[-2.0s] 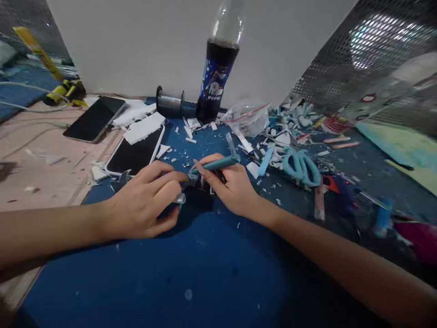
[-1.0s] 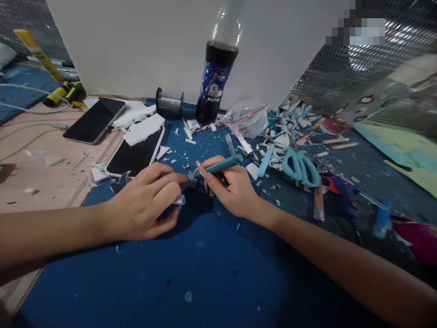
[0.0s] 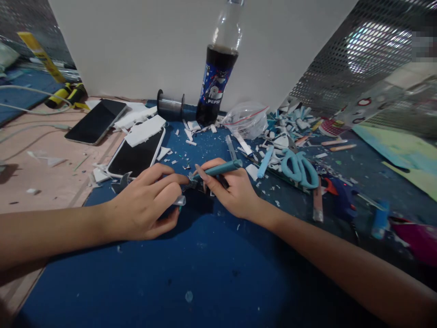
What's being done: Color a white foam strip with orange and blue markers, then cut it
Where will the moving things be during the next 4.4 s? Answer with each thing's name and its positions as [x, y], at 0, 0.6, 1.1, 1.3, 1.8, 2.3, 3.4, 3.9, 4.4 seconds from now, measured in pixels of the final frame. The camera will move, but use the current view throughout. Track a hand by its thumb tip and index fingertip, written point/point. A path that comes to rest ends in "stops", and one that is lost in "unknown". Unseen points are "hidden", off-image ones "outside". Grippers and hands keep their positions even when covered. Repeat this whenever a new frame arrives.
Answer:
teal-blue marker: [217, 169] [220, 168] [234, 180] [228, 182] [220, 188] [204, 227] [202, 254] [199, 258] [196, 245]
segmented foam fish keychain: [197, 184] [198, 183] [218, 188] stops
translucent marker cap: [180, 201] [179, 199] [177, 186] [176, 186] [177, 195] hidden hidden hidden hidden
left hand: [176, 202]/[176, 203] [174, 204]/[174, 203] [179, 197]/[175, 195] [178, 199]/[174, 197] [170, 214]/[175, 199] [170, 221]/[174, 209] [176, 242]/[172, 229] [167, 245]/[168, 241] [171, 229]/[189, 202]
right hand: [204, 177]/[199, 178] [205, 172]/[200, 172] [223, 175]/[206, 176] [216, 185]/[205, 178] [212, 199]/[205, 189] [217, 212]/[221, 270] [198, 241]/[219, 271] [204, 245]/[238, 287] [204, 258]/[218, 272]

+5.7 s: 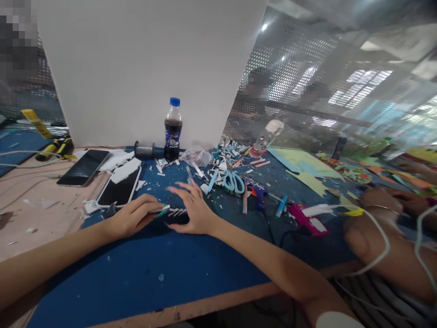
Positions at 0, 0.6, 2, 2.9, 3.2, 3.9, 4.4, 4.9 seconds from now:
segmented foam fish keychain: [175, 213] [165, 205] [193, 200] [184, 215] [184, 215] [175, 212] [174, 197] [153, 190]
small curved white foam scrap: hidden hidden hidden [178, 221] [178, 220] [156, 228] stops
left hand: [154, 211]/[162, 207] [159, 211]/[166, 202] [160, 202]/[163, 183] [164, 207]/[161, 200] [166, 210]/[160, 212] [156, 189]/[150, 204] [148, 183]/[143, 199] [143, 174]/[143, 187]
right hand: [172, 222]/[171, 192] [222, 157]/[223, 160] [185, 189]/[181, 189] [174, 205]/[170, 207] [173, 207]/[169, 206] [179, 191]/[166, 204] [185, 184]/[170, 195] [173, 203]/[168, 212]

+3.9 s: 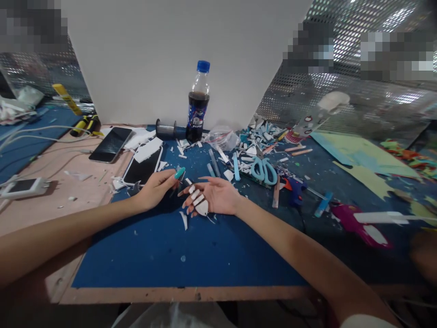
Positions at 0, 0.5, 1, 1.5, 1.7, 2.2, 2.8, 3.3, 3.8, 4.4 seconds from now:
segmented foam fish keychain: [197, 199] [197, 184] [175, 174] [166, 172] [168, 175] [190, 181] [197, 188] [199, 182] [200, 183] [195, 179]
left hand: [179, 174]/[172, 189] [171, 168]/[166, 183] [166, 157]/[166, 171] [164, 156]/[172, 167] [165, 157]/[174, 168] [168, 161]/[189, 178] [172, 176]/[193, 176] [172, 168]/[191, 171] [171, 159]/[191, 171] [175, 170]/[174, 174]
right hand: [203, 178]/[189, 191] [210, 170]/[193, 182] [197, 192]/[192, 200] [179, 216]/[185, 214] [198, 188]/[204, 192] [214, 173]/[202, 172] [212, 170]/[200, 166] [221, 164]/[206, 158] [227, 163]/[207, 156] [223, 162]/[205, 157]

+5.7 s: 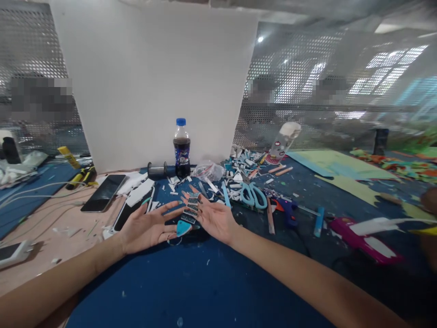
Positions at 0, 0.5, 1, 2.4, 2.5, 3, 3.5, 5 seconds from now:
white foam strip: [140, 192] [140, 192] hidden [142, 191] [142, 191] [186, 212] [179, 216] [190, 240]
left hand: [149, 202]/[180, 202] [154, 219]/[182, 200] unknown
right hand: [206, 204]/[194, 189] [211, 200]/[203, 205] [214, 195]/[188, 192] [199, 207]/[199, 224] [200, 209]/[198, 229] [188, 220]/[182, 219] [192, 210]/[194, 219] [189, 224]/[195, 239]

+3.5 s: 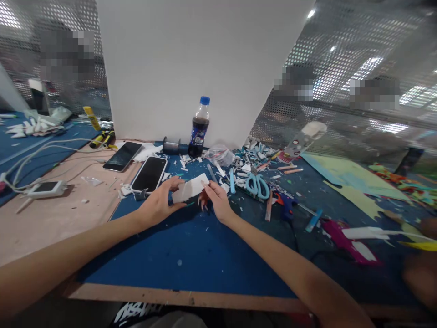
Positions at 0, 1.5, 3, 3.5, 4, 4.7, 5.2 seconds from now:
teal-blue marker: [207, 183] [207, 183] [207, 183] [207, 183] [200, 186] [192, 188] [209, 176]
white foam strip: [190, 189] [197, 209] [201, 206] stops
left hand: [184, 202]/[179, 177] [185, 211]/[177, 218] [182, 221]/[193, 212] [186, 233]/[203, 221] [186, 227]/[202, 213] [182, 200]/[184, 182] [182, 197]/[182, 181]
right hand: [204, 185]/[204, 194] [199, 196]/[202, 209] [204, 190]/[207, 190] [210, 185]/[214, 174] [218, 183]/[205, 175] [201, 191]/[201, 184] [209, 187]/[213, 187]

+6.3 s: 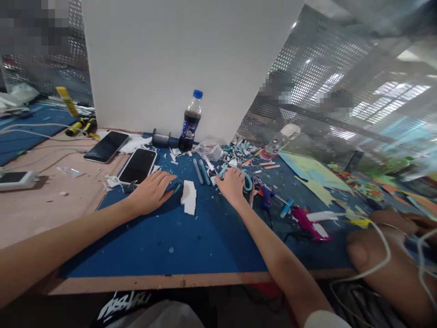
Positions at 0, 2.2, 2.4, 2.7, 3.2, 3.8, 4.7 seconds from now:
orange marker: hidden hidden hidden [237, 161] [191, 197] [197, 211] [211, 177]
left hand: [174, 190]/[176, 180] [174, 193]/[178, 183] [173, 193]/[178, 183] [172, 192]/[176, 181] [177, 201]/[172, 202] [176, 209]/[165, 209] [190, 216]/[188, 206]

